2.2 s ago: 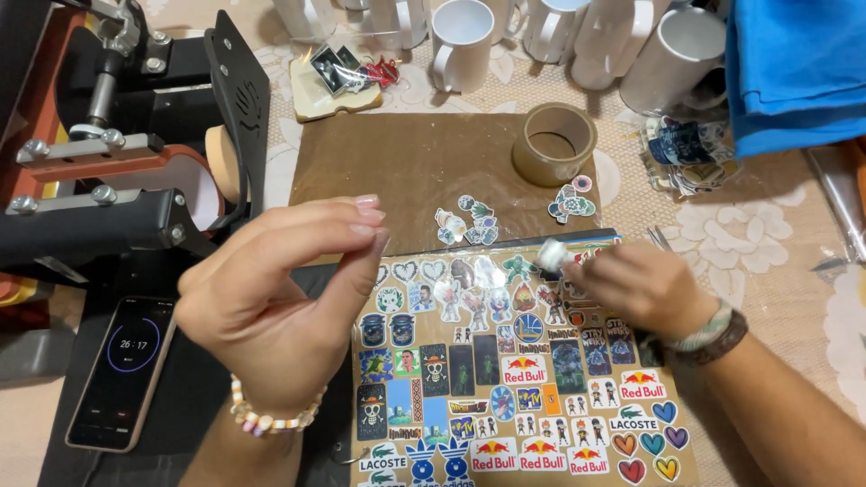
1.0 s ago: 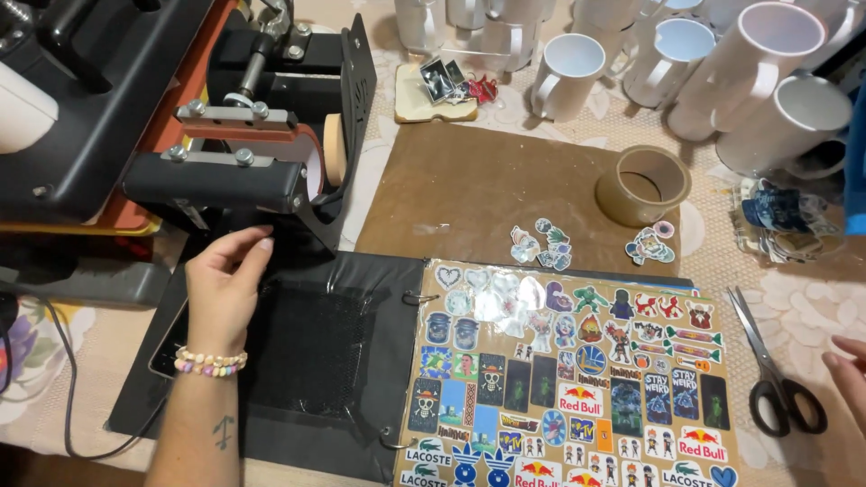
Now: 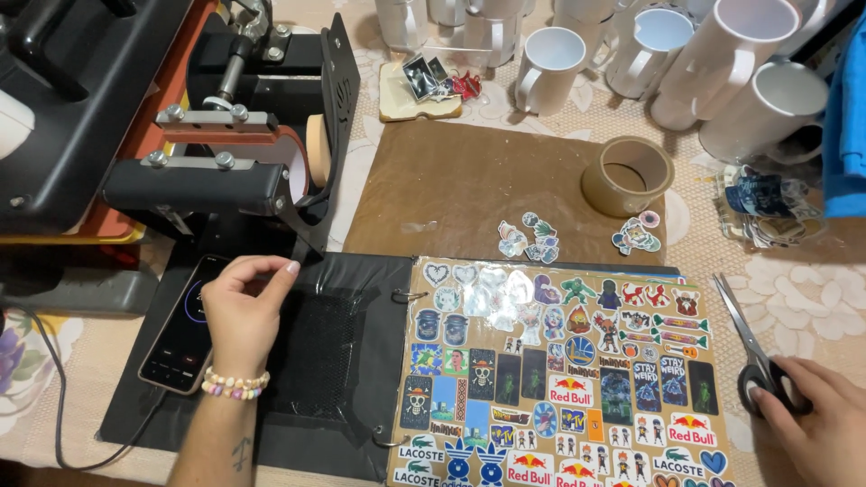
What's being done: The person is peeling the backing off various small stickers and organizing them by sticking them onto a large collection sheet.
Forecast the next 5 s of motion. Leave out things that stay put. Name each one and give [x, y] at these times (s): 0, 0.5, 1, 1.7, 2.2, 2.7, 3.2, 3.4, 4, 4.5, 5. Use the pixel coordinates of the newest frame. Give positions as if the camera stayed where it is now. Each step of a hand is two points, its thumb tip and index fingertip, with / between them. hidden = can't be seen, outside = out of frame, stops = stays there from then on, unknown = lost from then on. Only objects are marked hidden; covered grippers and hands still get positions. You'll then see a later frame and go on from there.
black-handled scissors: [755, 356] [802, 363] [676, 482] [628, 424] [625, 422] [631, 399] [612, 390] [609, 387] [697, 374] [771, 363] [771, 363]
strip of clear tape: [296, 265] [384, 325] [501, 363] [531, 355] [530, 351] [492, 233] [492, 216] [493, 214] [481, 215] [460, 215] [433, 216]
left hand: [293, 264]/[291, 267] [383, 331]/[378, 325] [498, 370]/[492, 370] [526, 361]/[519, 364] [527, 357]/[520, 358] [501, 333]/[488, 241] [525, 328]/[491, 226] [520, 327]/[494, 226] [509, 322]/[476, 229] [495, 308]/[457, 222] [468, 300]/[428, 226]
right hand: [762, 389]/[777, 360] [783, 387]/[820, 357] outside/[610, 453] outside/[611, 452] outside/[613, 449] [607, 422]/[629, 399] [641, 413]/[634, 377] [634, 412]/[627, 375] [704, 408]/[719, 358] [665, 324]/[663, 316] [550, 263]/[544, 254]

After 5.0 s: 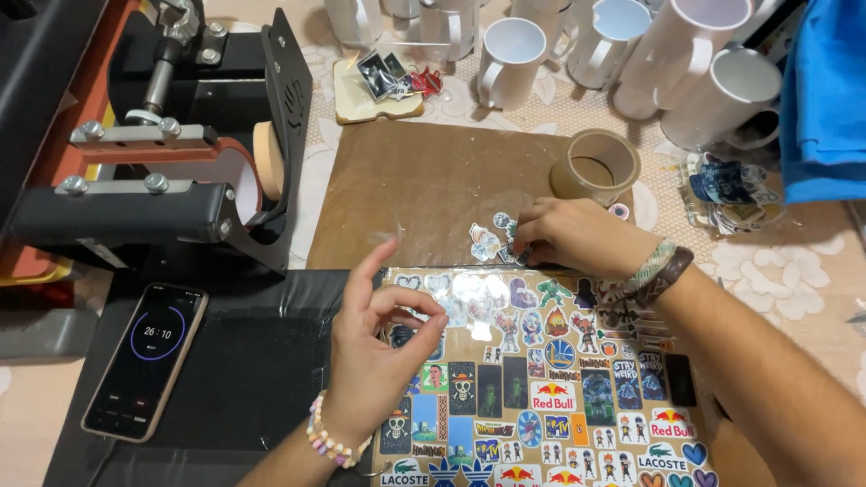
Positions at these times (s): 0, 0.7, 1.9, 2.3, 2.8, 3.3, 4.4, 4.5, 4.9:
small die-cut sticker: [518, 253] [511, 344] [528, 364] [529, 364] [529, 369] [530, 374] [544, 405] stops
strip of clear tape: [399, 230] [449, 260] [478, 260] [483, 259] [486, 260] [480, 255] [487, 263] [485, 268] [492, 301]
left hand: [443, 318]/[395, 241] [478, 341]/[449, 268] [520, 373]/[478, 269] [521, 373]/[484, 269] [526, 374]/[488, 273] [517, 369]/[478, 269] [533, 404]/[485, 277] [537, 406]/[486, 283] [538, 413]/[488, 318]
right hand: [525, 265]/[519, 255] [530, 375]/[514, 358] [558, 445]/[571, 419] [554, 433]/[567, 422] [551, 447]/[563, 420] [550, 464]/[563, 430] [551, 446]/[530, 384] [542, 439]/[534, 386] [545, 434]/[543, 389]

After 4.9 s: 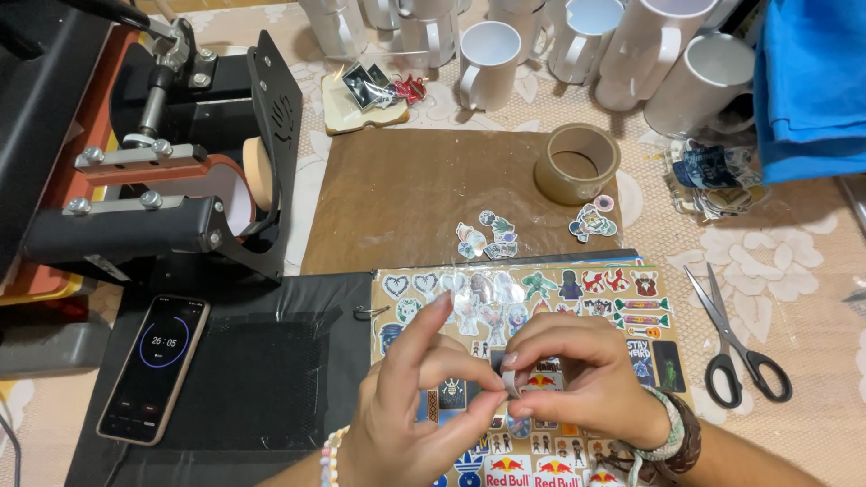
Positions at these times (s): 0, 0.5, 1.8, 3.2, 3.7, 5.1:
small die-cut sticker: [510, 383] [513, 374] [509, 340] [519, 351] [519, 340] [592, 216]
strip of clear tape: [448, 285] hidden [416, 258] [415, 248] [417, 247] [468, 323]
left hand: [498, 391]/[439, 300] [501, 404]/[500, 387] [506, 370]/[417, 266] [518, 353]/[414, 256] [492, 343]/[418, 259] [467, 329]/[469, 322]
right hand: [510, 412]/[509, 370] [542, 365]/[506, 357] [523, 344]/[507, 344] [524, 370]/[515, 357] [535, 340]/[516, 352] [596, 221]/[595, 218]

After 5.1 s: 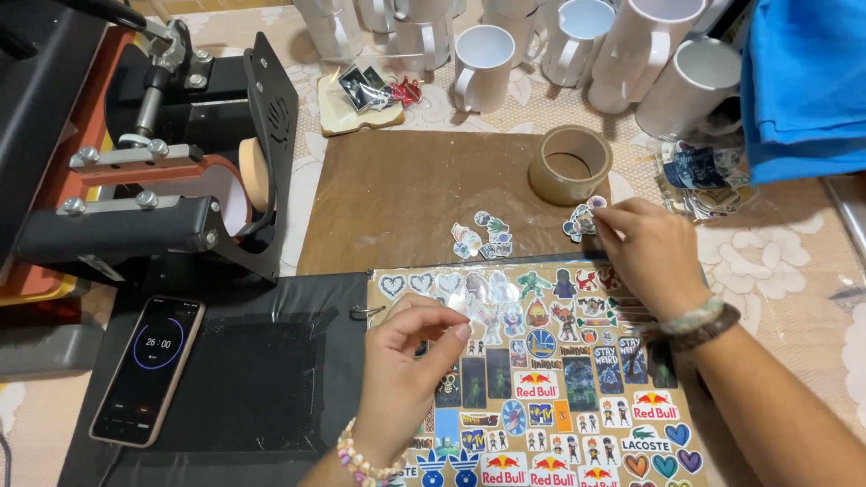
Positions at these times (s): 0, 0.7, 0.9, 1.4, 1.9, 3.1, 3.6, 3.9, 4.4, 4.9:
black-handled scissors: hidden [718, 338] [722, 340] [605, 429] [556, 410] [565, 397] [558, 369] [552, 361] [553, 357] [710, 316]
strip of clear tape: [468, 322] [473, 319] [466, 311] [489, 323] [497, 340] [501, 349] [437, 230] [434, 228] [436, 230] [374, 229]
left hand: [467, 328]/[469, 321] [472, 327]/[474, 323] [464, 318]/[462, 319] [476, 336]/[475, 334] [487, 348]/[478, 347] [490, 357]/[474, 356] [472, 328]/[435, 239] [473, 326]/[432, 236] [473, 321]/[430, 240] [427, 305]/[370, 236]
right hand: [593, 222]/[592, 219] [723, 381]/[726, 333] [724, 377]/[733, 337] [576, 470]/[579, 426] [528, 473]/[551, 432] [543, 441]/[566, 408] [619, 400]/[586, 364] [618, 395]/[585, 359] [601, 397]/[572, 354] [719, 358]/[725, 327]

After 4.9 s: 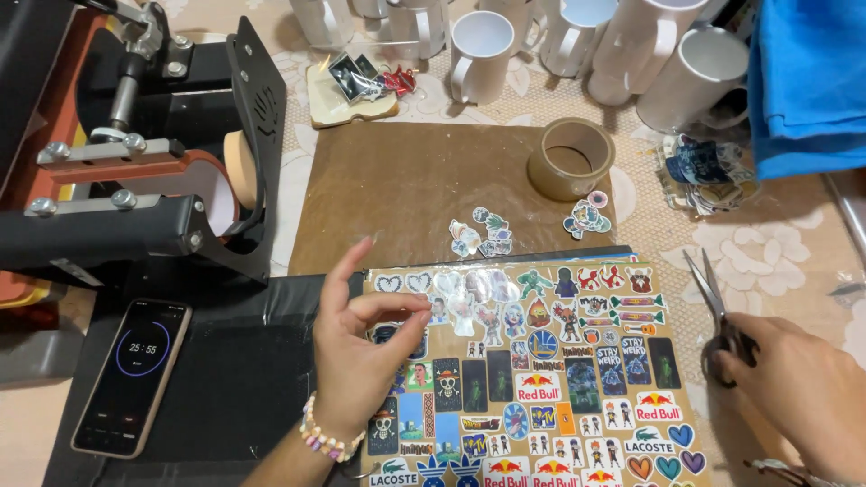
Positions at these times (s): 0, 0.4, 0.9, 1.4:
black-handled scissors: [720, 322] [666, 294] stops
small round die-cut sticker: [480, 215] [480, 215] [470, 210] [474, 346]
strip of clear tape: [372, 234] [363, 237] [363, 236] [426, 254]
left hand: [429, 313]/[367, 242] [418, 310]/[362, 246] [413, 310]/[363, 246] [454, 344]/[425, 263]
right hand: [722, 359]/[727, 327] [495, 233]/[492, 227] [471, 220]/[479, 217] [492, 360]/[496, 359]

